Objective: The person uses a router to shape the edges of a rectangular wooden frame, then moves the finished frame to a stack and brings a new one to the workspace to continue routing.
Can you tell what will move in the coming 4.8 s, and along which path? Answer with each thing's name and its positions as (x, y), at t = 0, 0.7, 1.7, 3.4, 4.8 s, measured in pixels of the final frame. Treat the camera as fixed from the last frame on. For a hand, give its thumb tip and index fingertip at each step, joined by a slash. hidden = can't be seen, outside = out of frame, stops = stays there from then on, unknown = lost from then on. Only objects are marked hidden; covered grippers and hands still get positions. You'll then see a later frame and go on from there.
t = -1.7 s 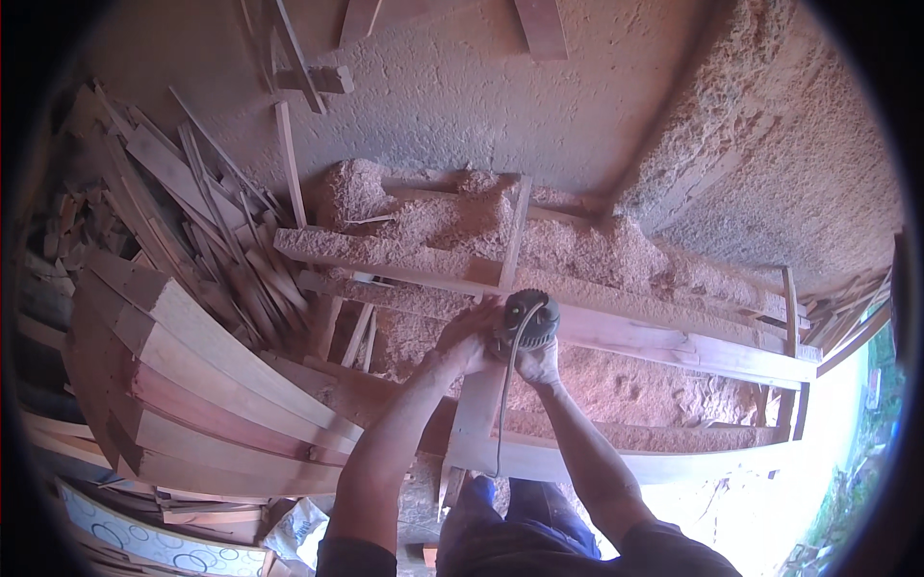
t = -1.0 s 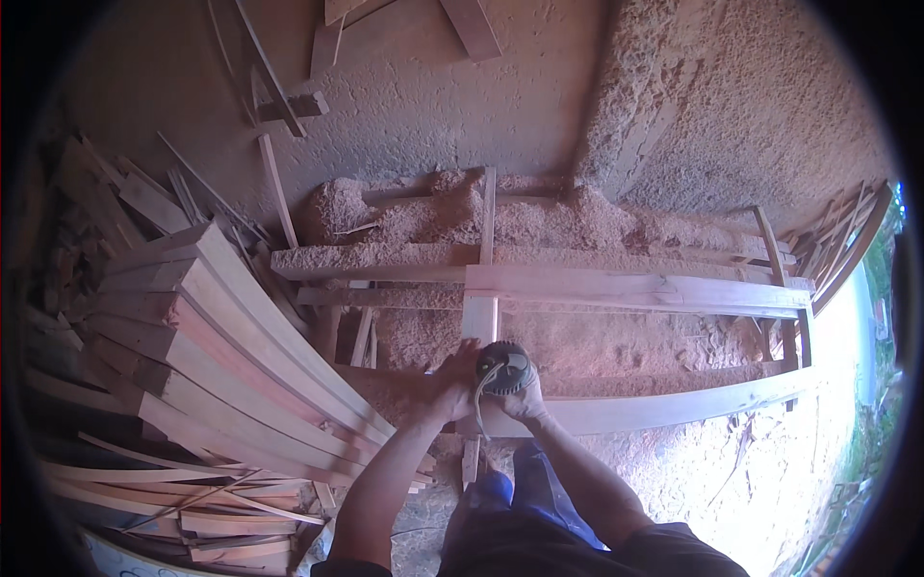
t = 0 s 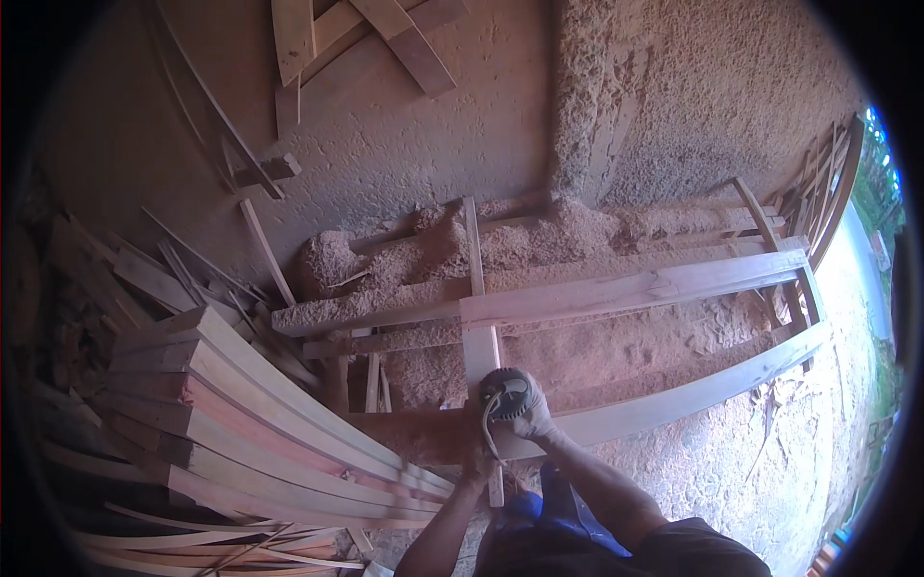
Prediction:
dark corded handheld router: (505, 397) (497, 313) (508, 376) (506, 417) (670, 390)
left hand: (495, 440)/(483, 422) (491, 430)/(466, 407) (492, 414)/(481, 374) (539, 424)/(498, 426) (581, 435)/(559, 442)
right hand: (495, 412)/(498, 380) (480, 335)/(491, 300) (493, 397)/(500, 365) (520, 434)/(486, 431) (670, 405)/(645, 394)

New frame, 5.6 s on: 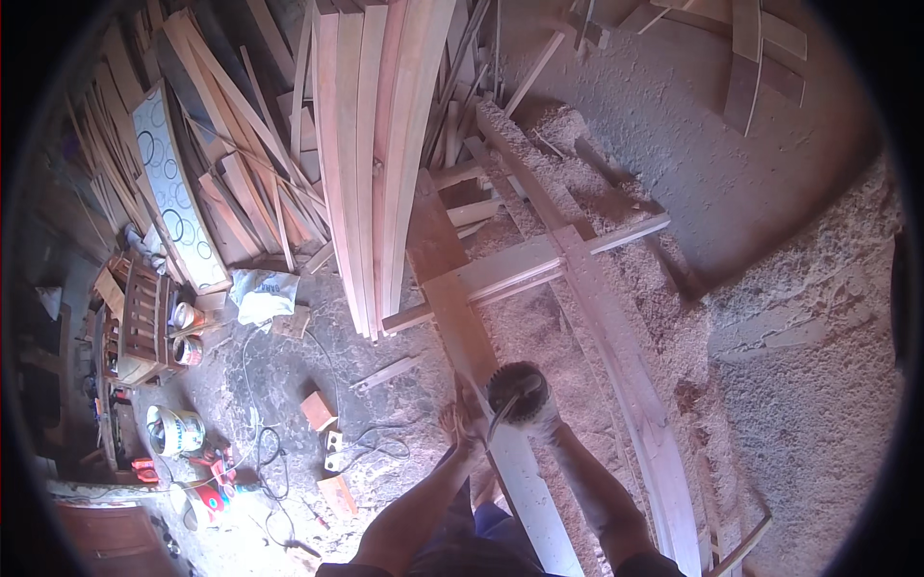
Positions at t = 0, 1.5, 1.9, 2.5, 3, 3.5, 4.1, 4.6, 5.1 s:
dark corded handheld router: (518, 395) (478, 281) (512, 264) (492, 310) (523, 423) (538, 471) (575, 556) outside outside
left hand: (471, 388)/(468, 368) (491, 398)/(457, 375) (491, 395)/(451, 368) (487, 353)/(464, 313) (517, 438)/(512, 407) (540, 505)/(539, 473) (567, 568)/(560, 539) outside/(574, 571) (533, 521)/(511, 499)
right hand: (496, 403)/(505, 372) (450, 306)/(470, 281) (472, 284)/(501, 269) (462, 351)/(467, 306) (502, 458)/(512, 399) (527, 503)/(543, 453) (560, 576)/(576, 541) outside/(593, 572) outside/(590, 569)

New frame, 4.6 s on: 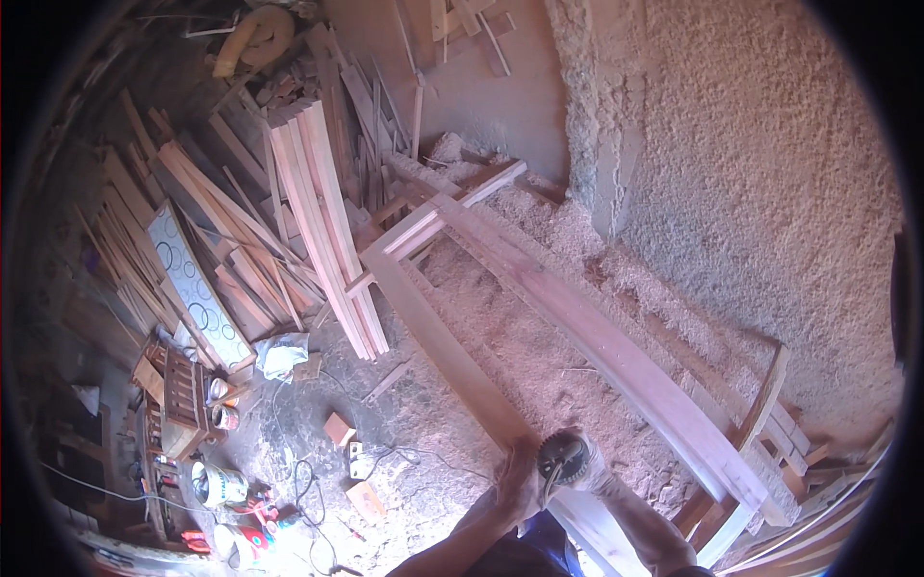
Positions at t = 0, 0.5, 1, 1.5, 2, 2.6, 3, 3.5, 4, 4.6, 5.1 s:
dark corded handheld router: (563, 459) (551, 448) (518, 405) (486, 367) (452, 331) (440, 309) (495, 383) (524, 419) (541, 432) (604, 498) (653, 537)
left hand: (555, 480)/(536, 442) (480, 402)/(459, 391) (484, 407)/(464, 395) (490, 416)/(470, 402) (492, 420)/(474, 404) (462, 415)/(452, 403) (512, 438)/(481, 407) (540, 459)/(522, 420) (563, 468)/(531, 431) (616, 524)/(598, 497) (644, 555)/(627, 535)
right hand: (546, 483)/(555, 438) (534, 472)/(540, 425) (503, 430)/(505, 388) (475, 394)/(475, 356) (439, 357)/(442, 323) (436, 344)/(442, 309) (491, 417)/(494, 371) (521, 454)/(524, 414) (541, 470)/(539, 424) (596, 531)/(598, 483) (628, 557)/(631, 533)

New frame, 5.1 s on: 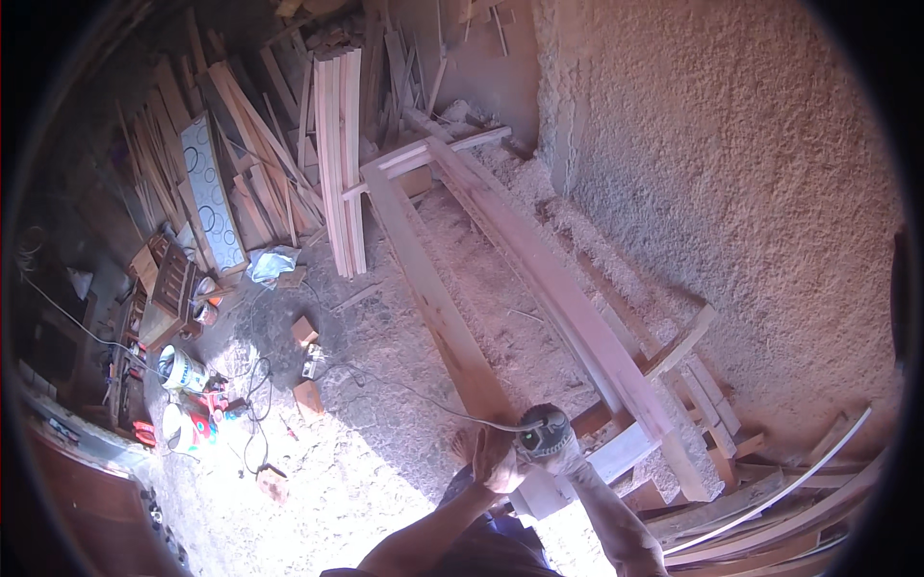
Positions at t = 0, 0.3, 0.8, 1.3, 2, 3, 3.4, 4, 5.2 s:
dark corded handheld router: (544, 436) (550, 443) (535, 420) (509, 370) (474, 309) (511, 381) (523, 411) (549, 447) (557, 461)
left hand: (535, 458)/(517, 422) (501, 439)/(485, 408) (484, 409)/(463, 390) (477, 399)/(459, 381) (475, 395)/(457, 378) (514, 410)/(497, 371) (518, 435)/(501, 400) (545, 467)/(523, 438) (540, 485)/(528, 446)
right hand: (517, 453)/(520, 419) (523, 453)/(525, 435) (510, 437)/(515, 407) (489, 390)/(487, 358) (455, 340)/(462, 307) (494, 417)/(496, 380) (507, 449)/(511, 390) (527, 481)/(534, 426) (531, 488)/(540, 442)

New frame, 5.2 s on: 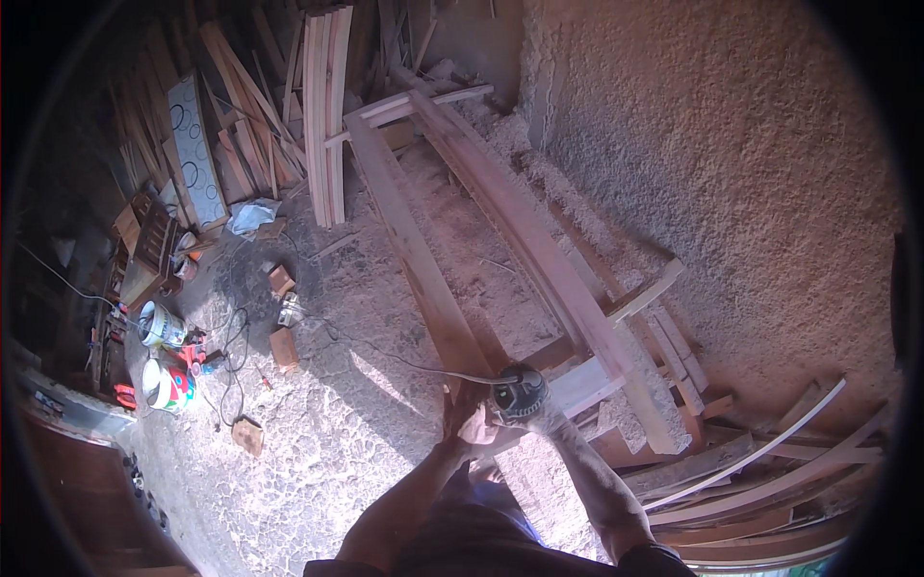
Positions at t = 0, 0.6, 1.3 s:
dark corded handheld router: (518, 395) (495, 359) (441, 254)
left hand: (502, 420)/(490, 378) (481, 390)/(469, 348) (419, 244)/(436, 244)
right hand: (493, 422)/(501, 374) (474, 391)/(482, 342) (425, 287)/(435, 245)

